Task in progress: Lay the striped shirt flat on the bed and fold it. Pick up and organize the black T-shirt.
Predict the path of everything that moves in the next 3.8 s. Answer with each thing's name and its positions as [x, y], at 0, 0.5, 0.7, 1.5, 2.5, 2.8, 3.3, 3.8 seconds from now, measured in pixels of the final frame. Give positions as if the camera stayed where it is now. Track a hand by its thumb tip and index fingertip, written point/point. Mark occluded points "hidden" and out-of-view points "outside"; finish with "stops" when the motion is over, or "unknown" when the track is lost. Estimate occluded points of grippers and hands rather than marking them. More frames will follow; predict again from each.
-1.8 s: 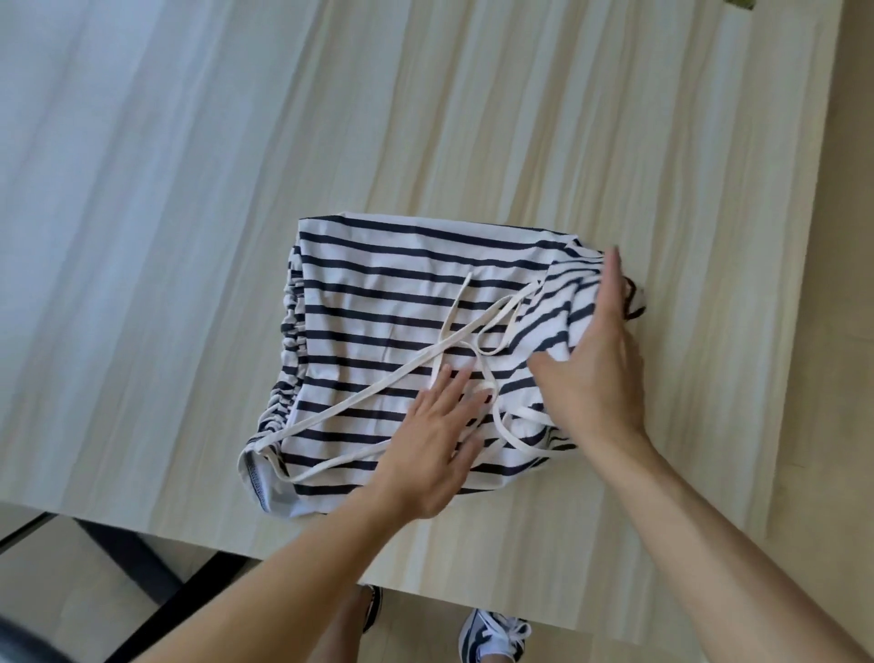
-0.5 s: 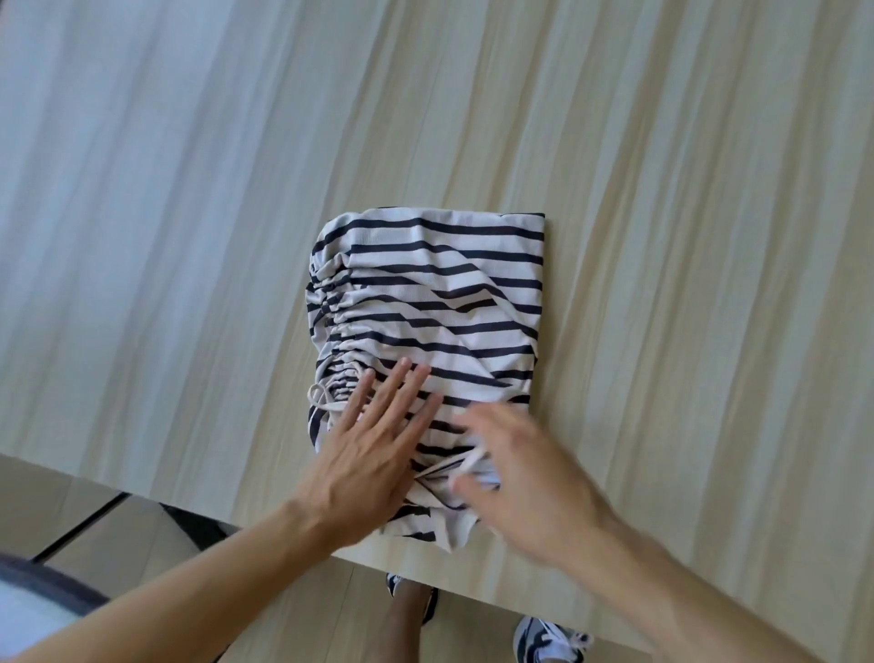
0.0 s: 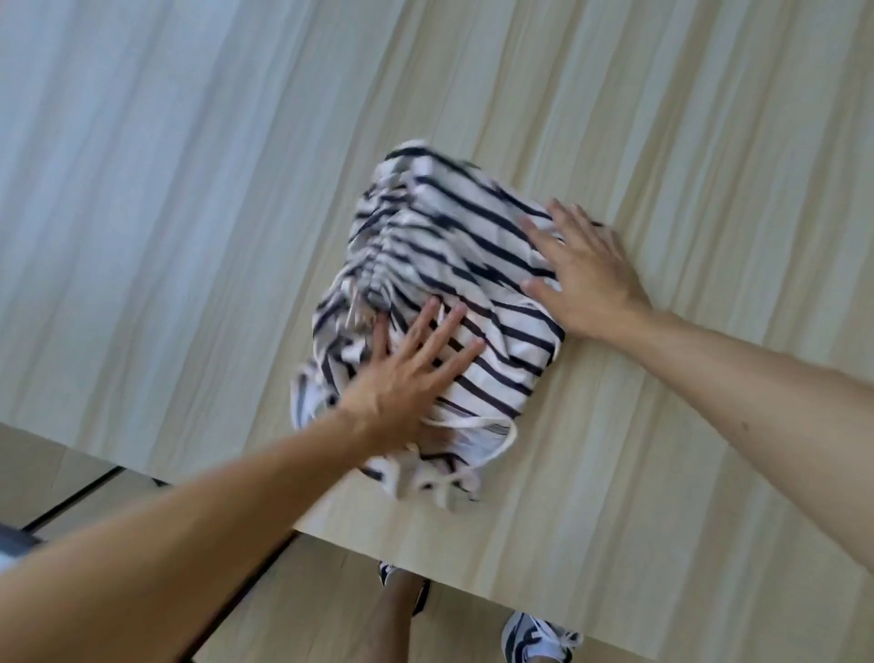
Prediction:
black and white striped shirt: [437, 321] [446, 293] [442, 292] [358, 273] [64, 249] [80, 263] stops
left hand: [437, 420]/[479, 330] [441, 336]/[432, 270] [445, 341]/[431, 278] [391, 331]/[361, 271] [46, 318]/outside outside outside outside
right hand: [530, 285]/[537, 225] [538, 278]/[621, 274] [507, 262]/[546, 260] [371, 242]/[348, 184] [46, 215]/outside outside outside outside

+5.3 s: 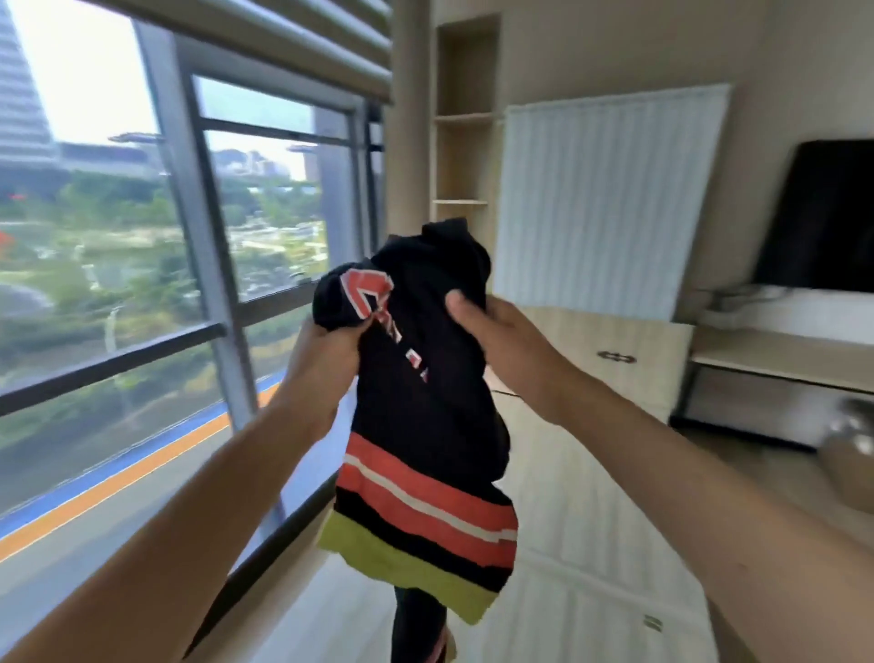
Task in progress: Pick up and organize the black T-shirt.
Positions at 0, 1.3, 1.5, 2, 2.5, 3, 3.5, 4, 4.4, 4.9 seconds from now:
black T-shirt with green trim: [423, 410] [654, 482] [697, 503] [718, 509] [609, 464] [692, 556] [671, 509] [757, 566] [817, 573] [706, 529]
left hand: [381, 303]/[383, 293] [678, 212]/[637, 158] [717, 287]/[679, 200] [716, 222]/[730, 233] [559, 237]/[582, 247] [662, 224]/[647, 266] [684, 283]/[684, 303] [757, 385]/[761, 377] [774, 294]/[738, 304] [567, 274]/[588, 265]
right hand: [440, 295]/[422, 303] [700, 361]/[678, 324] [727, 294]/[693, 273] [785, 407]/[867, 359] [698, 394]/[675, 378] [611, 271]/[618, 292] [697, 362]/[684, 356] [798, 314]/[794, 306] [818, 386]/[815, 351] outside

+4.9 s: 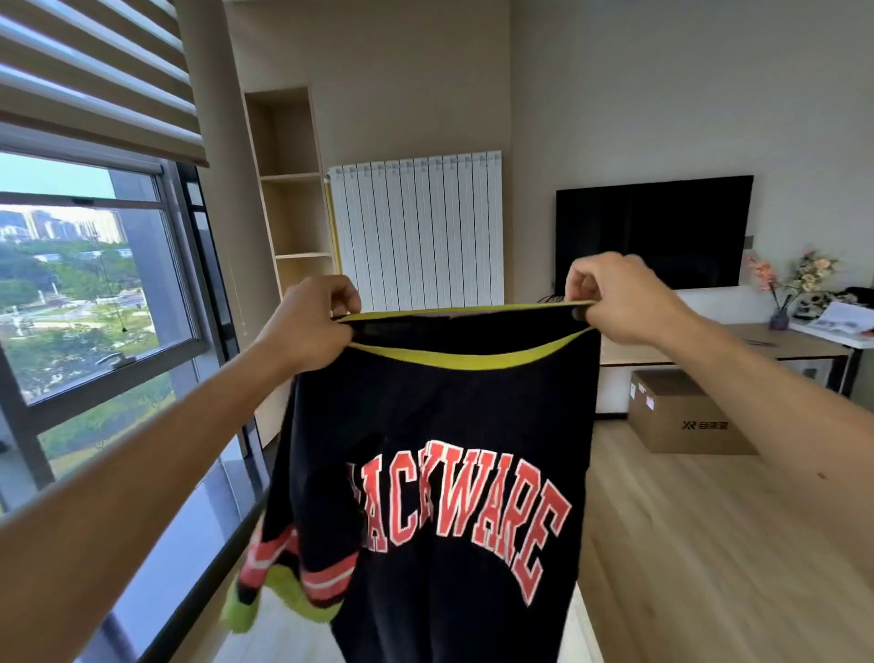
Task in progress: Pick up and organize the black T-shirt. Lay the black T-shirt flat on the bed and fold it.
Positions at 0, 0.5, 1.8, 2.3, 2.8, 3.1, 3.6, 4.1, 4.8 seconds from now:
black T-shirt with green trim: [451, 506] [445, 497] [451, 520] [453, 514] [472, 606] [450, 635] [437, 656] outside outside
left hand: [343, 331]/[354, 322] [340, 302]/[321, 305] [339, 330]/[337, 341] [300, 417]/[312, 417] [326, 492]/[298, 500] [294, 504]/[276, 516] [367, 530]/[350, 537] outside outside
right hand: [588, 313]/[572, 306] [551, 289]/[536, 304] [602, 344]/[602, 339] [577, 359]/[589, 375] [616, 453]/[607, 480] [623, 472]/[609, 487] [514, 527]/[519, 549] outside outside

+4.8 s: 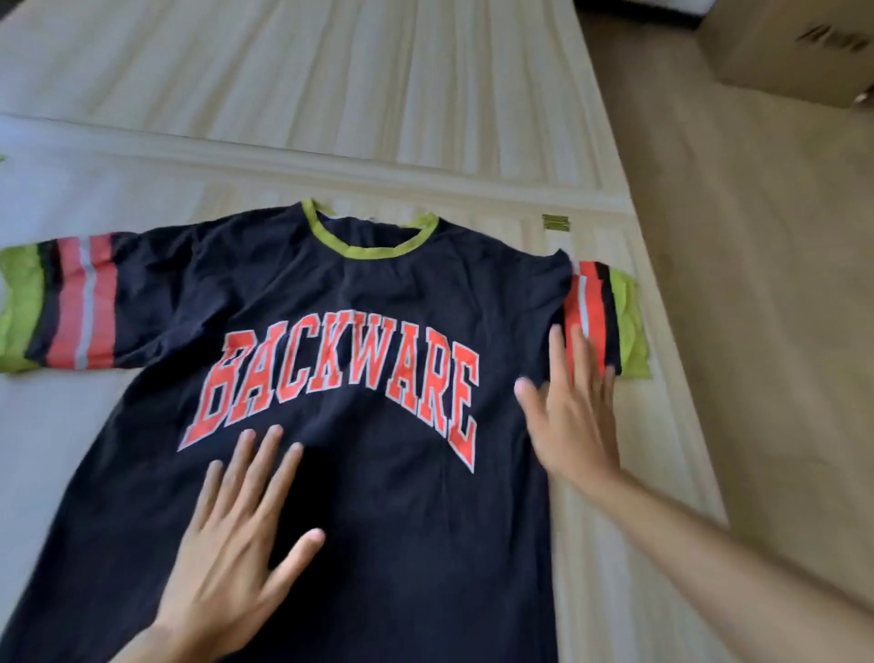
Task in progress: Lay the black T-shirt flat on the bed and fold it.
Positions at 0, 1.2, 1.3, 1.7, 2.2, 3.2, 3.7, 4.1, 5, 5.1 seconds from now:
black T-shirt with green trim: [335, 458] [313, 410] [326, 425] [333, 431] [344, 420] [366, 408] [352, 422] [344, 465] outside outside
left hand: [322, 522]/[293, 449] [358, 509]/[316, 431] [359, 510]/[316, 432] [336, 488]/[304, 423] [46, 315]/[11, 326] [314, 339]/[290, 279] [303, 267]/[279, 206] [260, 247]/[244, 238] outside outside
right hand: [527, 371]/[559, 326] [465, 245]/[469, 212] [456, 287]/[466, 245] [368, 432]/[397, 384] [369, 443]/[402, 388] [394, 362]/[420, 315] [456, 275]/[477, 228] [489, 284]/[493, 271] outside outside

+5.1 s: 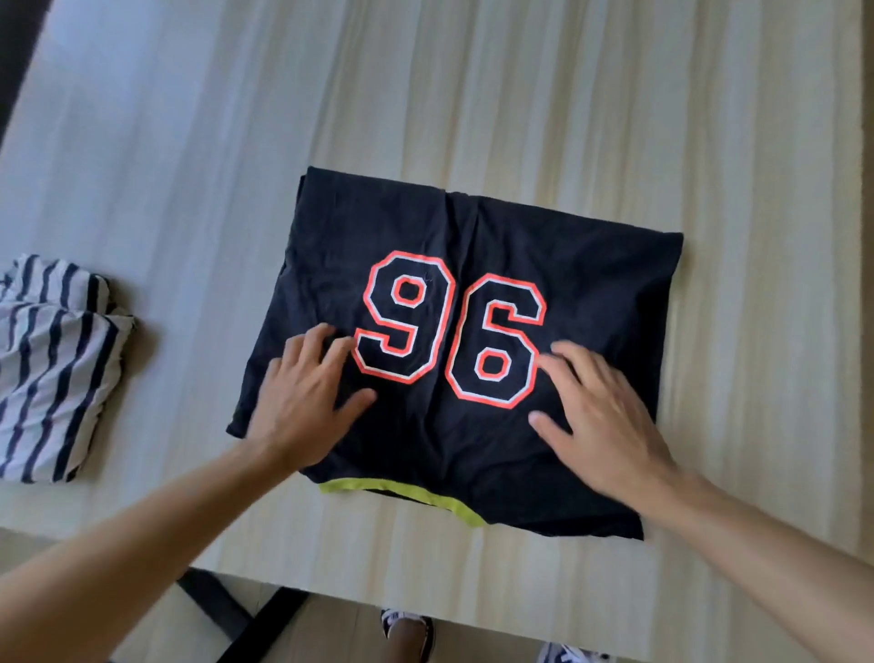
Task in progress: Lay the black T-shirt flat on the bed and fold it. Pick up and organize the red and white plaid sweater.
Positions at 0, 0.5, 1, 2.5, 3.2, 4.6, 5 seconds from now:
black T-shirt with green trim: [464, 355] [466, 343] [457, 345] [464, 254] [3, 322] [113, 356] [113, 356]
left hand: [370, 389]/[352, 344] [389, 351]/[405, 261] [382, 542]/[405, 518] [359, 258]/[338, 276] outside outside outside
right hand: [536, 419]/[541, 365] [542, 509]/[543, 437] [669, 483]/[638, 470] [519, 219]/[531, 218] outside outside outside

